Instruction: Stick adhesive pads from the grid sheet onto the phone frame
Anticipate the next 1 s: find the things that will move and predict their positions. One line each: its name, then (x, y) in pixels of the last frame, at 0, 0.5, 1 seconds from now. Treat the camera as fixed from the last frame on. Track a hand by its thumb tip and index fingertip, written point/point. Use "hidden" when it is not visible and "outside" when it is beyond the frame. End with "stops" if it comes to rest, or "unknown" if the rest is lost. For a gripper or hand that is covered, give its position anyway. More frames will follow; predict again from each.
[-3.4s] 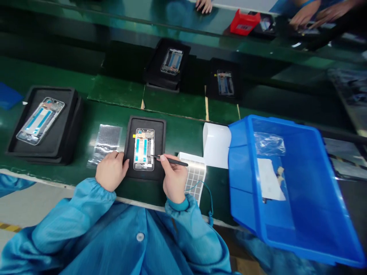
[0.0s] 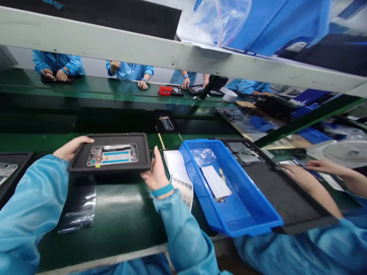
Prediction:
stack of black trays with phone frame: (111, 155) (122, 190) (123, 190)
black tweezers: (153, 163) (137, 231) (164, 257)
right hand: (154, 148)/(147, 160) (131, 221)/(127, 228) (144, 247)/(141, 245)

